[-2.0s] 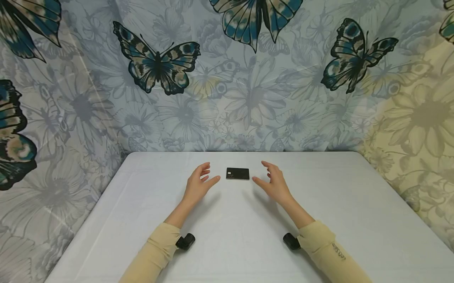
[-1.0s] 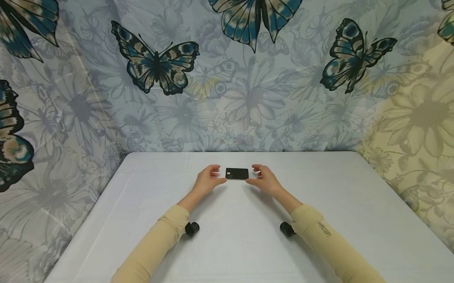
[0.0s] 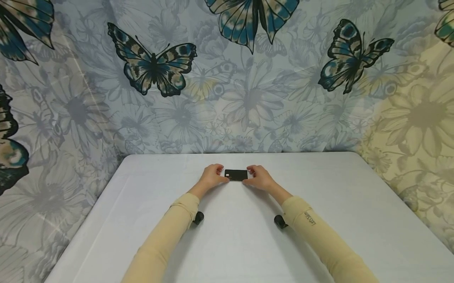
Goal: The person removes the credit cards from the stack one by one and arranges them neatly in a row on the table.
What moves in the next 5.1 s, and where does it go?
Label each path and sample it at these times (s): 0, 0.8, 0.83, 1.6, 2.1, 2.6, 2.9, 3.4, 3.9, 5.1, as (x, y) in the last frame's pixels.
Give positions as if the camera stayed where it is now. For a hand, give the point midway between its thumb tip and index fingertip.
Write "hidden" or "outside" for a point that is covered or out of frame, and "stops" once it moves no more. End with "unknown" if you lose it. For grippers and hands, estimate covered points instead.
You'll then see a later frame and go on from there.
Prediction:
black credit card: (236, 175) (236, 175) (236, 175) (236, 173) (236, 172) (235, 172) (233, 176) (226, 185) (218, 193) (178, 209)
left hand: (232, 174) (234, 175) (234, 175) (234, 173) (234, 172) (233, 173) (230, 177) (224, 186) (215, 194) (173, 210)
right hand: (251, 175) (251, 176) (251, 176) (251, 174) (251, 173) (250, 174) (249, 177) (243, 185) (236, 194) (196, 211)

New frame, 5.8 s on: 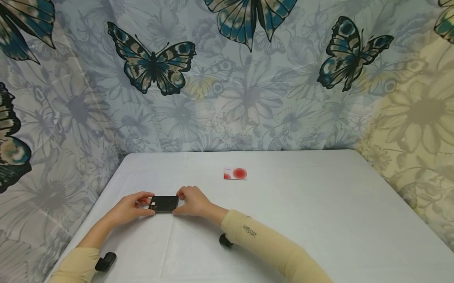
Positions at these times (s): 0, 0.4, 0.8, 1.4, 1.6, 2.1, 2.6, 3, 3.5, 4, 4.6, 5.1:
left hand: (160, 204) (160, 203) (160, 204) (160, 204) (165, 203) (185, 202) (204, 202) (216, 204) (228, 209) (236, 213) (236, 204) (236, 191)
right hand: (180, 205) (180, 204) (181, 204) (182, 205) (183, 204) (194, 203) (210, 203) (226, 205) (241, 209) (251, 212) (255, 202) (255, 192)

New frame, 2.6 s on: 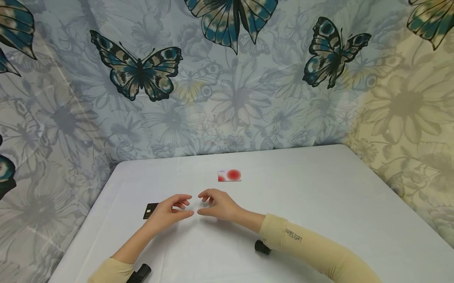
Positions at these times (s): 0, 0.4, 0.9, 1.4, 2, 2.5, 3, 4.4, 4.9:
left hand: (198, 205) (211, 207) (222, 211) (230, 214) (230, 205) (230, 192) (228, 184) (226, 177) (227, 177)
right hand: (204, 206) (220, 207) (236, 209) (245, 212) (249, 202) (249, 191) (249, 182) (245, 176) (245, 176)

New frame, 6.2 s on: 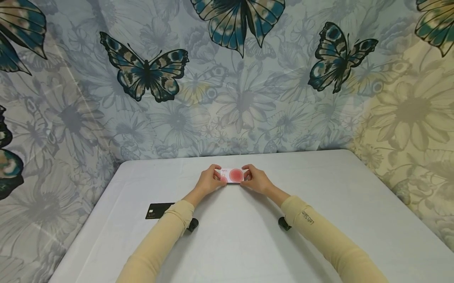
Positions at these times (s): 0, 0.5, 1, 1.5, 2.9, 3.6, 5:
white card with red circles: (232, 175) (232, 177) (231, 180) (227, 189) (206, 208) (192, 209) (188, 209)
left hand: (229, 176) (229, 177) (228, 180) (224, 190) (202, 210) (188, 211) (183, 211)
right hand: (248, 176) (248, 177) (248, 180) (244, 190) (223, 208) (209, 211) (205, 211)

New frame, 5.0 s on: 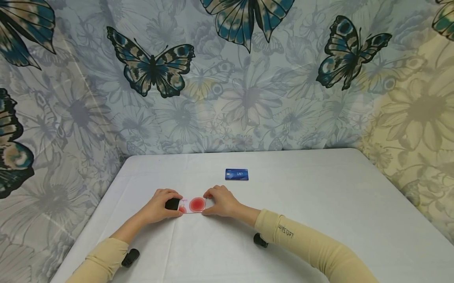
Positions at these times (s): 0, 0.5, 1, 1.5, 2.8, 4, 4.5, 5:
left hand: (188, 207) (188, 207) (188, 207) (196, 208) (221, 200) (234, 182) (233, 177) (233, 174)
right hand: (209, 207) (209, 207) (210, 208) (213, 205) (240, 197) (254, 182) (255, 176) (253, 175)

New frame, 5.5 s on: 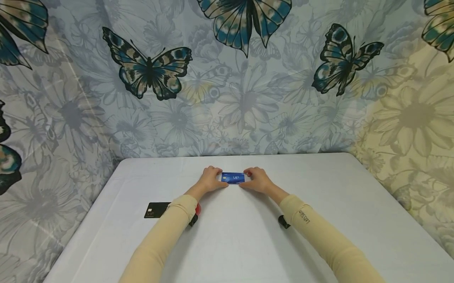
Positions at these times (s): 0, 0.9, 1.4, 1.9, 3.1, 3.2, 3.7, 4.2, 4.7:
blue credit card: (233, 178) (234, 177) (233, 176) (234, 175) (231, 186) (230, 187) (228, 193) (225, 199) (221, 204)
left hand: (231, 178) (231, 178) (232, 176) (231, 176) (227, 187) (227, 189) (224, 195) (221, 200) (216, 206)
right hand: (249, 179) (248, 179) (248, 177) (249, 176) (248, 187) (247, 188) (245, 194) (242, 200) (237, 205)

